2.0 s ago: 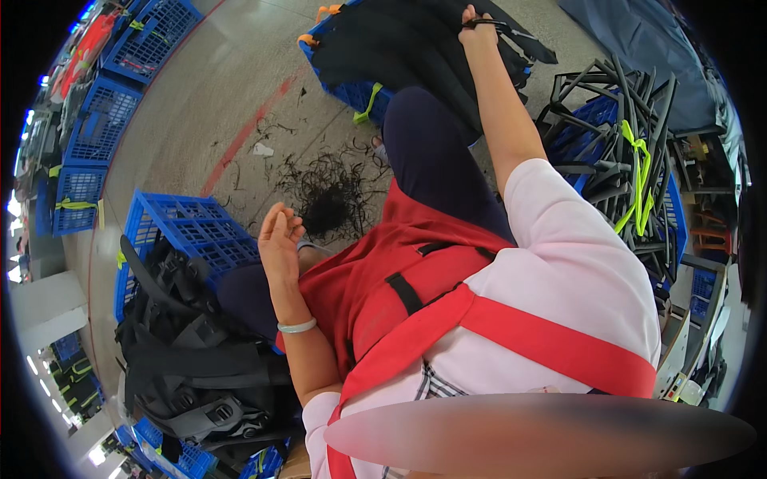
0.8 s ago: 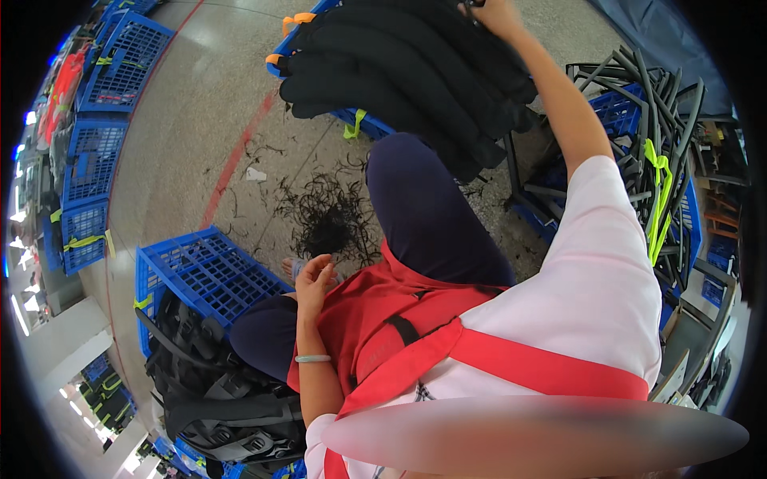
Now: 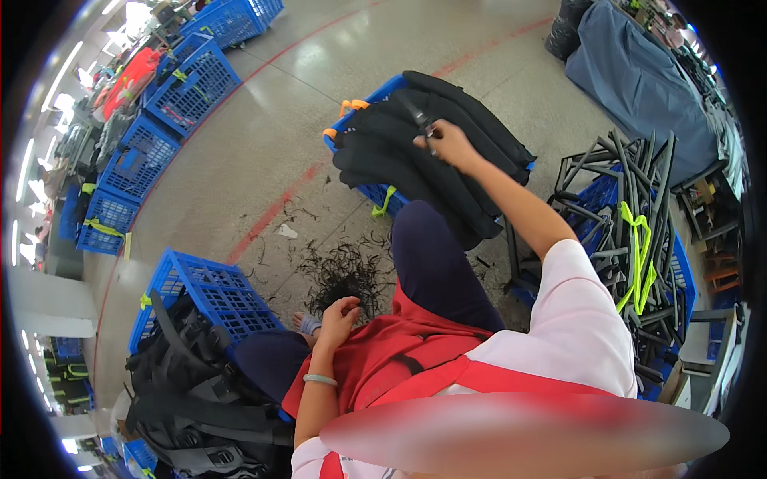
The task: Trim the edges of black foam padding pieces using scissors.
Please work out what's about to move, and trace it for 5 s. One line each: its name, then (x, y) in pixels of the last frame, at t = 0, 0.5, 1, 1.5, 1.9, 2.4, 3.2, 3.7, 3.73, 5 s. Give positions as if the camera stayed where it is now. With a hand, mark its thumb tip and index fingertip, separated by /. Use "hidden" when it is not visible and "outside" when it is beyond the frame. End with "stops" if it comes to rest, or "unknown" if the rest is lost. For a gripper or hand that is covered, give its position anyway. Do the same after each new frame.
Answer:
black-handled scissors: (424, 125) (348, 232) (343, 230) (334, 231) (273, 273) (273, 241) (280, 254) (289, 263) (288, 265) (307, 281)
black curved foam pad: (201, 418) (201, 418) (183, 404) (205, 402) (219, 294) (247, 258) (253, 274) (244, 290) (240, 291) (234, 285)
left hand: (357, 310)/(357, 301) (255, 339)/(252, 333) (213, 387)/(181, 396) (206, 388)/(197, 379) (249, 303)/(241, 288) (253, 258)/(252, 248) (250, 269)/(245, 259) (227, 279)/(224, 268) (226, 280)/(223, 269) (259, 289)/(248, 280)
right hand: (416, 143)/(429, 140) (362, 230)/(354, 219) (355, 228)/(347, 218) (347, 243)/(348, 232) (273, 305)/(279, 300) (266, 256)/(263, 263) (276, 277)/(287, 275) (285, 289)/(295, 279) (286, 290)/(294, 279) (319, 305)/(310, 273)

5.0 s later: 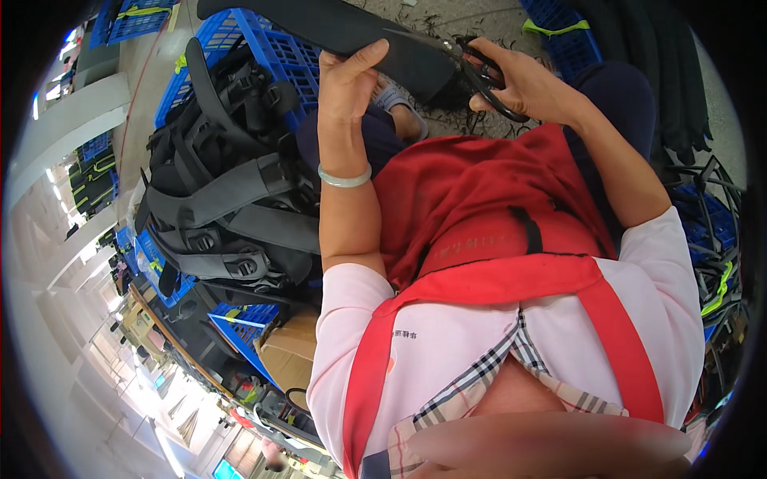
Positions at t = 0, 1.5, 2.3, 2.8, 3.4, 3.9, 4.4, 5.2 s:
black-handled scissors: (465, 65) (471, 66) (469, 71) (465, 63) (465, 64) (454, 52) stops
black curved foam pad: (342, 30) (363, 35) (377, 38) (377, 47) (383, 41) (379, 47) (384, 49) (395, 55)
left hand: (382, 46)/(369, 29) (376, 41)/(368, 31) (397, 47)/(387, 34) (375, 38)/(367, 27) (396, 46)/(390, 34) (381, 43)/(372, 24) (386, 44)/(377, 19) (396, 46)/(385, 26)
right hand: (471, 105)/(470, 56) (472, 81)/(472, 60) (468, 101)/(468, 55) (469, 77)/(466, 61) (465, 88)/(470, 63) (471, 81)/(466, 43) (468, 90)/(460, 53) (469, 83)/(463, 40)

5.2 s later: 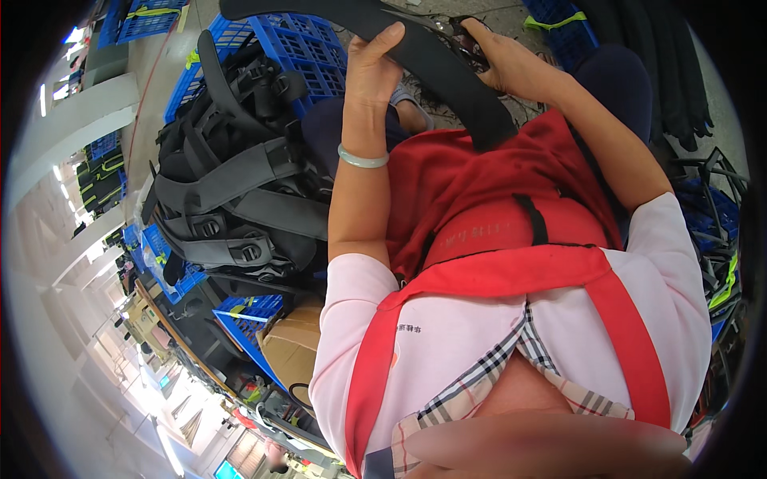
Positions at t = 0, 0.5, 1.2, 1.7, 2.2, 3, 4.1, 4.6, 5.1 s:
left hand: (398, 32)/(388, 14) (361, 22)/(376, 11) (379, 31)/(372, 14) (382, 31)/(372, 17) (387, 33)/(376, 22) (394, 34)/(391, 16) (394, 37)/(387, 21) (386, 29)/(373, 19) (394, 26)/(385, 16)
right hand: (470, 69)/(462, 29) (476, 50)/(462, 24) (446, 79)/(459, 46) (448, 70)/(461, 50) (445, 84)/(457, 48) (449, 67)/(460, 50) (450, 67)/(460, 47) (446, 74)/(463, 48) (445, 76)/(463, 54)

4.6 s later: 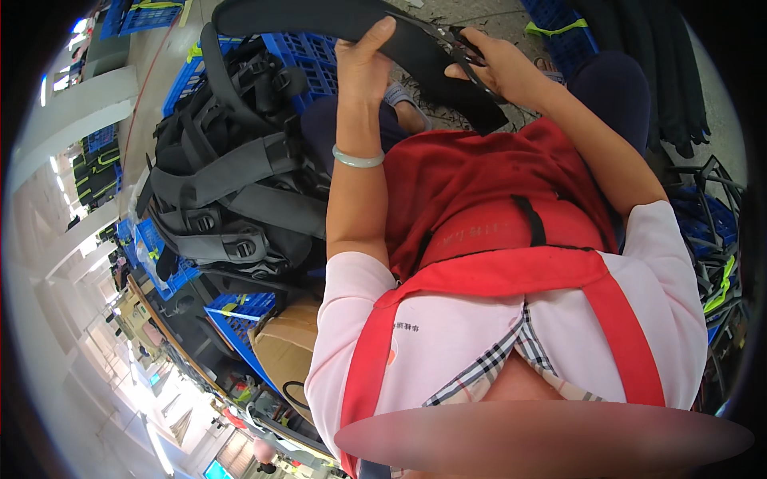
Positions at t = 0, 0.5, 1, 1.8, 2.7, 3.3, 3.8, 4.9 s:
black curved foam pad: (389, 31) (399, 38) (402, 33) (401, 43) (404, 44) (407, 44) (411, 49) (412, 51)
left hand: (390, 27)/(377, 17) (398, 25)/(389, 15) (408, 32)/(395, 17) (391, 31)/(375, 20) (398, 34)/(388, 16) (370, 29)/(363, 14) (391, 33)/(377, 22) (390, 35)/(376, 15)

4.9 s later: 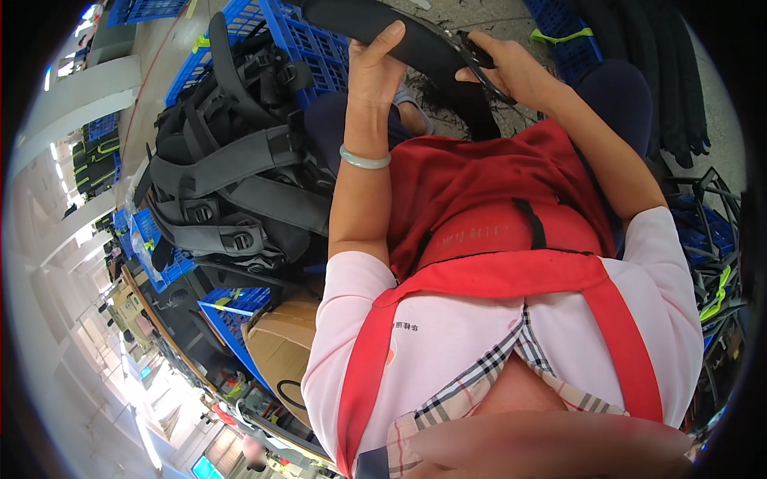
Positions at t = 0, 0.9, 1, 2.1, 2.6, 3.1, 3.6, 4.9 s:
black-handled scissors: (469, 56) (477, 46) (476, 46) (683, 65) (598, 62) (554, 76) (564, 68) hidden
black curved foam pad: (422, 50) (443, 53) (443, 53) (538, 24) (438, 36) (391, 38) (384, 42) (704, 96)
left hand: (401, 33)/(388, 13) (446, 33)/(439, 18) (447, 31)/(440, 17) (408, 33)/(390, 30) (399, 31)/(386, 20) (385, 32)/(370, 16) (351, 31)/(357, 18) (470, 79)/(477, 70)
right hand: (459, 79)/(469, 48) (462, 64)/(473, 49) (463, 64)/(474, 50) (654, 42)/(653, 33) (570, 57)/(562, 48) (516, 85)/(520, 74) (529, 80)/(531, 62) unknown

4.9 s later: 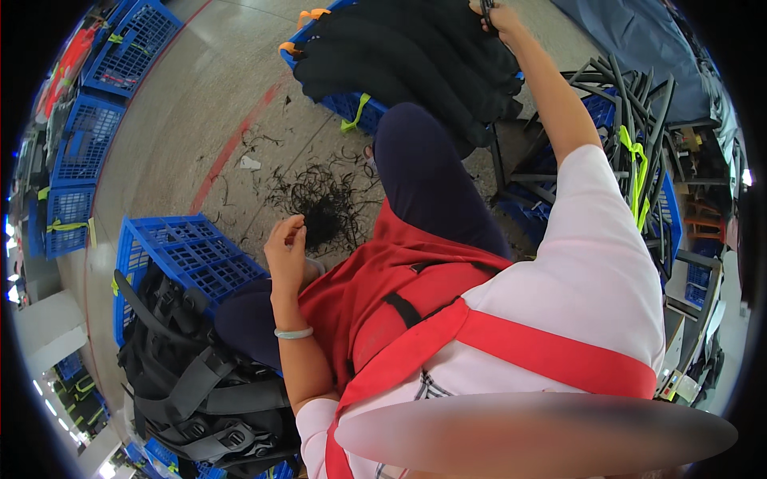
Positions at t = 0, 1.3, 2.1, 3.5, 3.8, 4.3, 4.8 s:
black-handled scissors: (487, 12) (316, 196) (316, 195) (271, 235) (278, 231) (286, 217) (299, 239)
black curved foam pad: (189, 388) (189, 388) (162, 399) (249, 273) (208, 278) (198, 275) (198, 282)
left hand: (302, 229)/(301, 218) (218, 281)/(213, 278) (160, 373)/(136, 395) (230, 261)/(223, 244) (208, 259)/(201, 252) (241, 264)/(230, 259) (238, 272)/(225, 268)
right hand: (469, 3)/(480, 14) (328, 193)/(315, 185) (335, 190)/(319, 182) (268, 260)/(274, 255) (273, 260)/(273, 245) (282, 238)/(281, 221) (319, 263)/(304, 229)

